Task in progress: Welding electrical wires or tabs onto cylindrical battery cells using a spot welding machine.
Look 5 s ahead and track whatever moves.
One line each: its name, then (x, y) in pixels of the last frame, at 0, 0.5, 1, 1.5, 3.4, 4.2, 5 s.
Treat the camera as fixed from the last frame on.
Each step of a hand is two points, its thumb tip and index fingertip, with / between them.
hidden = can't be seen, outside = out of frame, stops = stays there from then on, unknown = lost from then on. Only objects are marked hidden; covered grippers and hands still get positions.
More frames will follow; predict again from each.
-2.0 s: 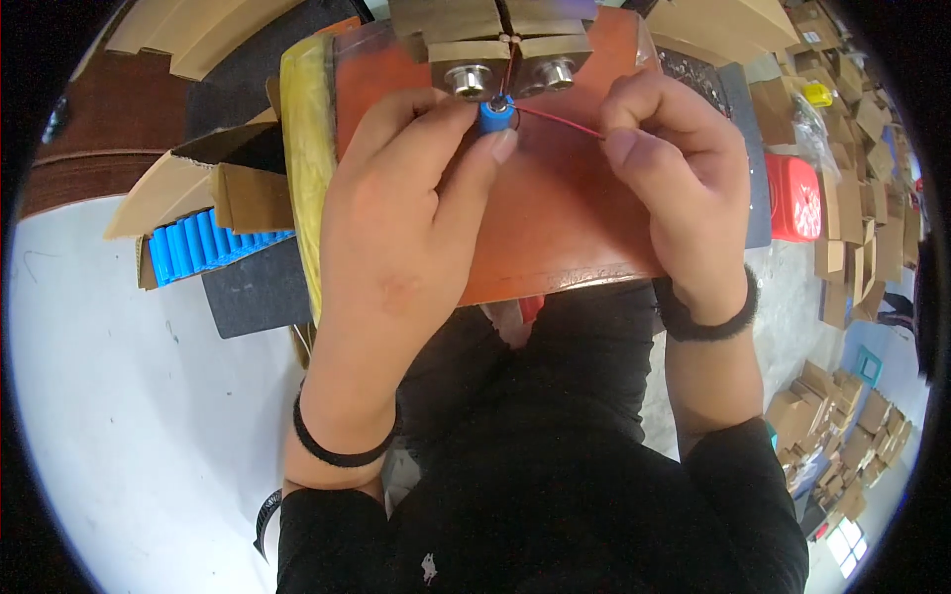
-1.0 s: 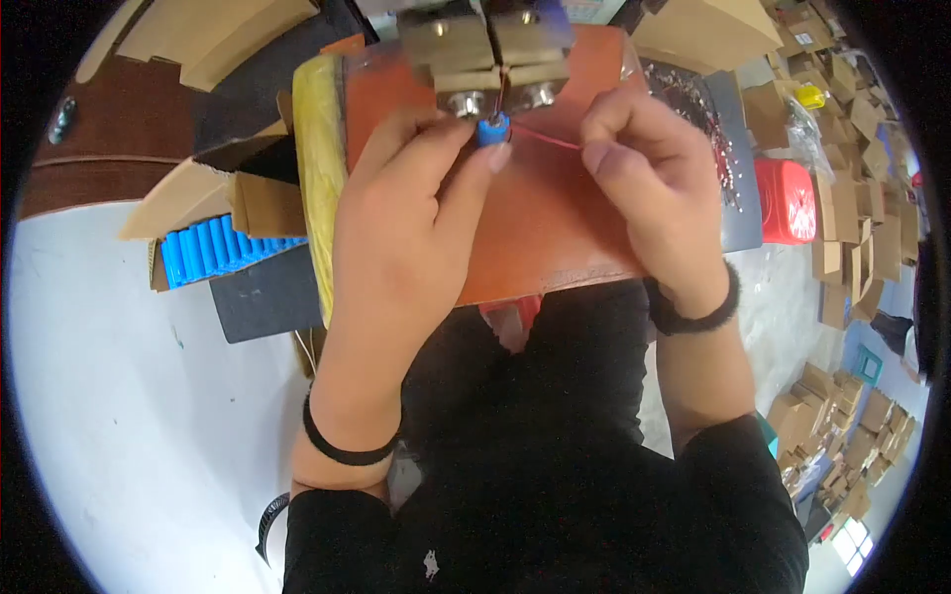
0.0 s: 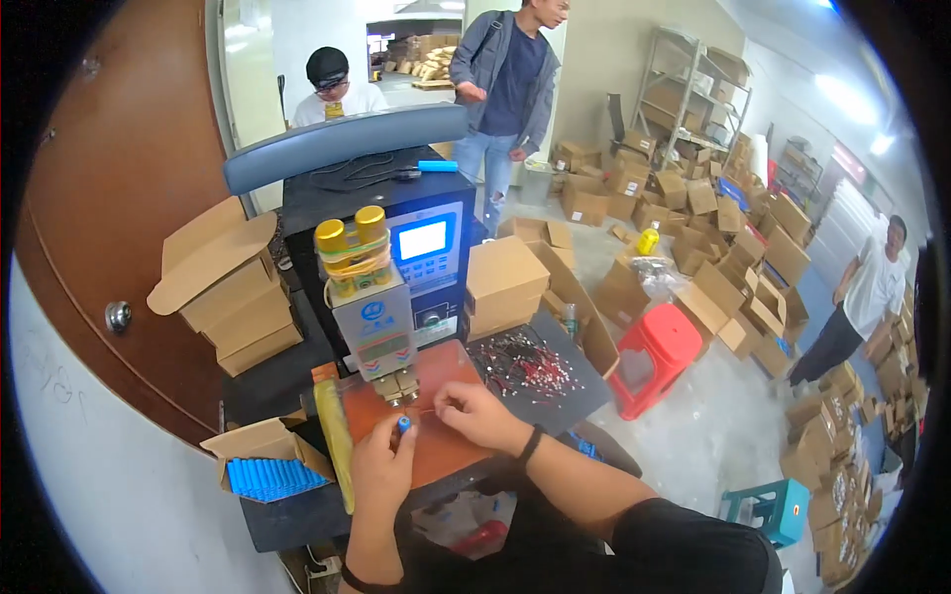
left hand: (417, 434)/(404, 422) (394, 421)/(381, 409) (396, 425)/(384, 414) (400, 429)/(388, 419) (403, 432)/(391, 422) (417, 434)/(404, 420) (419, 434)/(407, 420)

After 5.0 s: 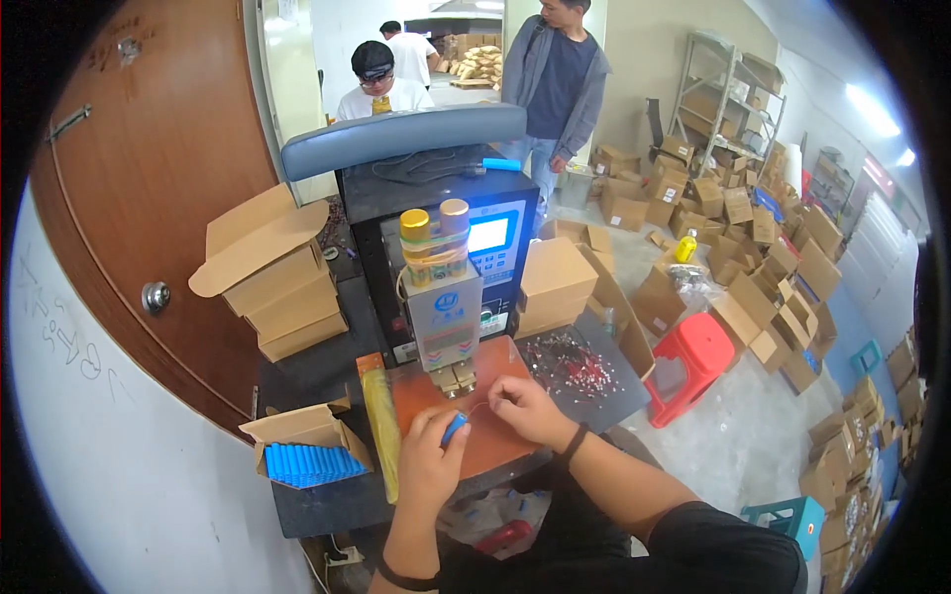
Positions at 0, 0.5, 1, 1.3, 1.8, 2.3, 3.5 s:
blue cylindrical battery cell: (453, 429) (455, 429) (452, 430) (450, 433) (427, 436) (419, 440) (436, 446)
left hand: (465, 429)/(453, 414) (468, 431)/(454, 415) (467, 429)/(454, 416) (462, 433)/(451, 421) (441, 438)/(431, 430) (429, 444)/(418, 431) (449, 450)/(437, 438)
right hand: (492, 402)/(493, 404) (493, 404)/(493, 404) (491, 404)/(492, 404) (487, 407)/(488, 406) (479, 408)/(480, 408) stops

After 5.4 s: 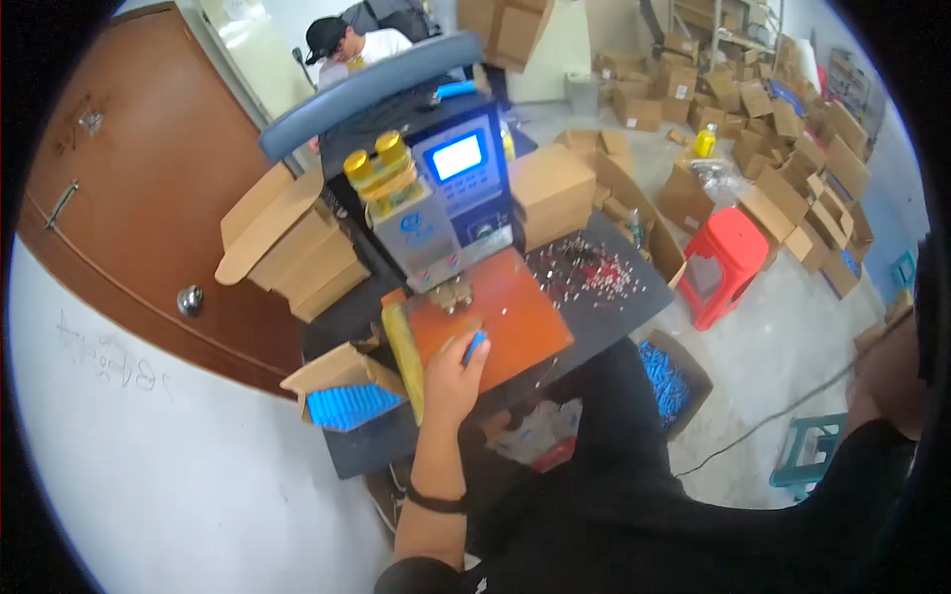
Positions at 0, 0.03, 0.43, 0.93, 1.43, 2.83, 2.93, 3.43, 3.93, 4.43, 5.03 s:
blue cylindrical battery cell: (474, 347) (473, 346) (476, 340) (468, 341) (473, 346) (656, 407) hidden hidden hidden hidden hidden
left hand: (483, 348)/(473, 338) (483, 345)/(473, 334) (489, 340)/(477, 330) (479, 339)/(469, 328) (483, 345)/(471, 333) (608, 435)/(604, 413) (555, 440)/(551, 425) (337, 432)/(321, 413) (366, 439)/(350, 425) (416, 418)/(380, 399) (398, 418)/(378, 405)

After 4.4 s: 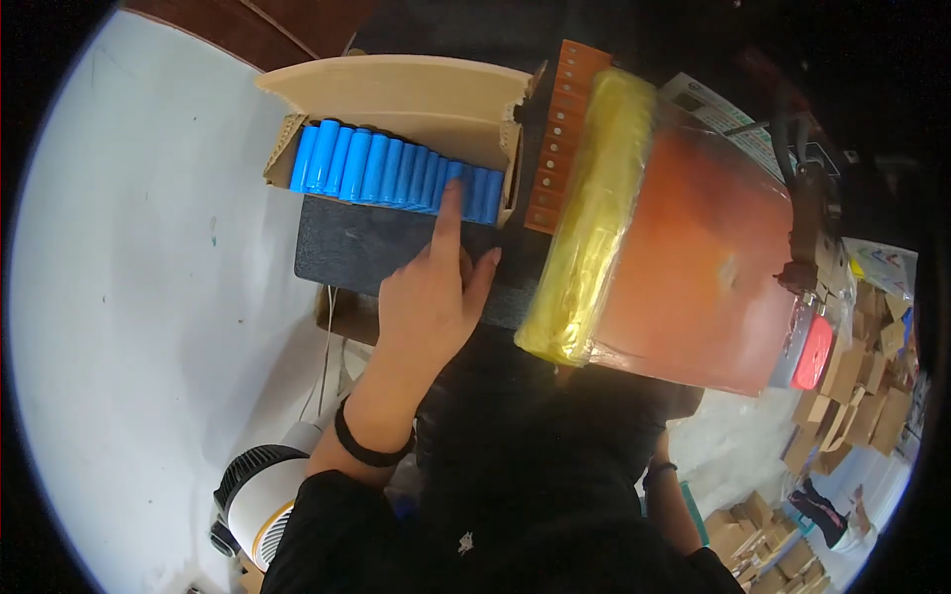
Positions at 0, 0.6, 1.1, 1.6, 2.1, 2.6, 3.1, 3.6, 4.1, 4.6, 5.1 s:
blue cylindrical battery cell: (455, 183) (449, 220) (445, 244) (710, 308) (704, 281) (706, 302) (706, 305) (733, 283) (725, 291) (712, 282) (727, 284)
red and black wire lead: hidden hidden hidden (766, 342) (773, 340) (809, 355) (811, 322) (778, 348) (780, 346) stops
left hand: (489, 260)/(455, 188) (458, 236)/(445, 197) (429, 257)/(419, 238) (673, 308)/(691, 280) (679, 287)/(688, 255) (682, 310)/(691, 280) (693, 306)/(701, 275) (714, 290)/(715, 256) (704, 291)/(700, 261) (703, 283)/(714, 255) (714, 293)/(724, 260)
right hand: (650, 417)/(644, 408) (647, 417)/(641, 405) (644, 420)/(649, 409) (778, 375)/(789, 365) (781, 354)/(784, 352) (815, 358)/(816, 354) (810, 343)/(806, 341) (783, 367)/(789, 366) stops

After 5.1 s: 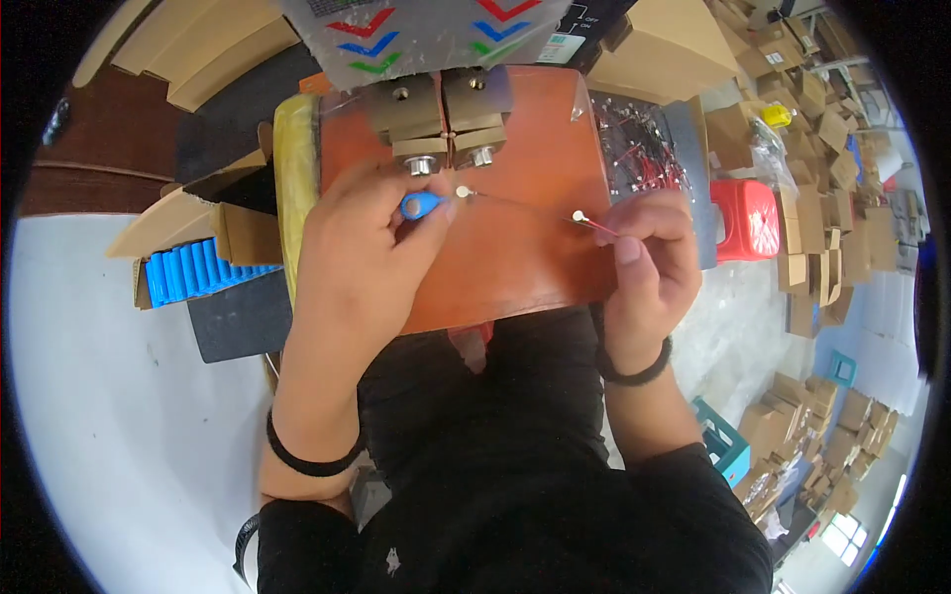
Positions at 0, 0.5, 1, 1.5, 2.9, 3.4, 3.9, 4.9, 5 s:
blue cylindrical battery cell: (422, 205) (447, 178) (447, 172) (424, 202) (449, 189) (448, 184) (578, 227) hidden hidden
red and black wire lead: (576, 217) (565, 200) (553, 190) (523, 204) (510, 174) (502, 176) (626, 215) hidden hidden
left hand: (447, 217)/(440, 182) (458, 197)/(432, 189) (456, 190)/(432, 188) (431, 228)/(421, 196) (446, 205)/(438, 194) (445, 199)/(435, 189) (376, 286)/(356, 259) (287, 264)/(278, 245) (286, 263)/(277, 244)
right hand: (614, 238)/(621, 232) (612, 227)/(617, 218) (600, 218)/(607, 214) (567, 219)/(575, 211) (526, 181)/(527, 180) (514, 179)/(515, 180) (643, 239)/(642, 241) (633, 327)/(640, 321) (632, 327)/(639, 320)

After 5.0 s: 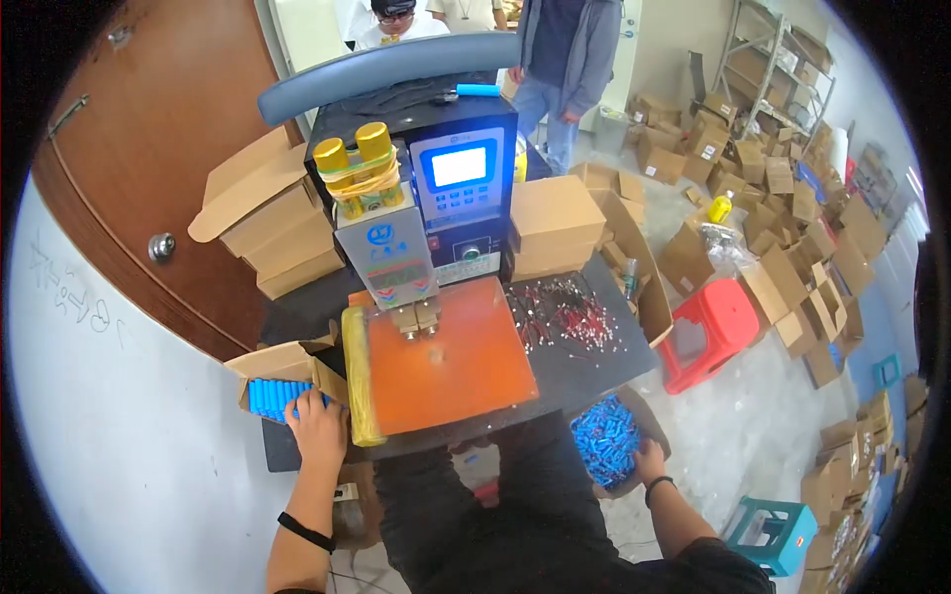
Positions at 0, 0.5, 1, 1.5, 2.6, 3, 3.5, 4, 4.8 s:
blue cylindrical battery cell: hidden (315, 412) (297, 399) (417, 368) (427, 353) (409, 376) (422, 362) (410, 360) (427, 350)
red and black wire lead: hidden hidden (577, 355) (576, 347) (513, 340) (486, 368) (472, 349) (467, 352) (504, 339)
left hand: (339, 416)/(334, 402) (329, 426)/(320, 409) (302, 403)/(297, 386) (421, 372)/(417, 359) (434, 365)/(425, 349) (420, 375)/(407, 358) (430, 371)/(426, 354) (424, 367)/(417, 358) (433, 363)/(422, 352)
right hand: (633, 453)/(639, 445) (622, 464)/(627, 455) (640, 401)/(641, 396) (582, 346)/(591, 338) (548, 334)/(550, 320) (520, 364)/(525, 350) (509, 352)/(516, 339) (506, 355)/(510, 344) (532, 340)/(537, 329)

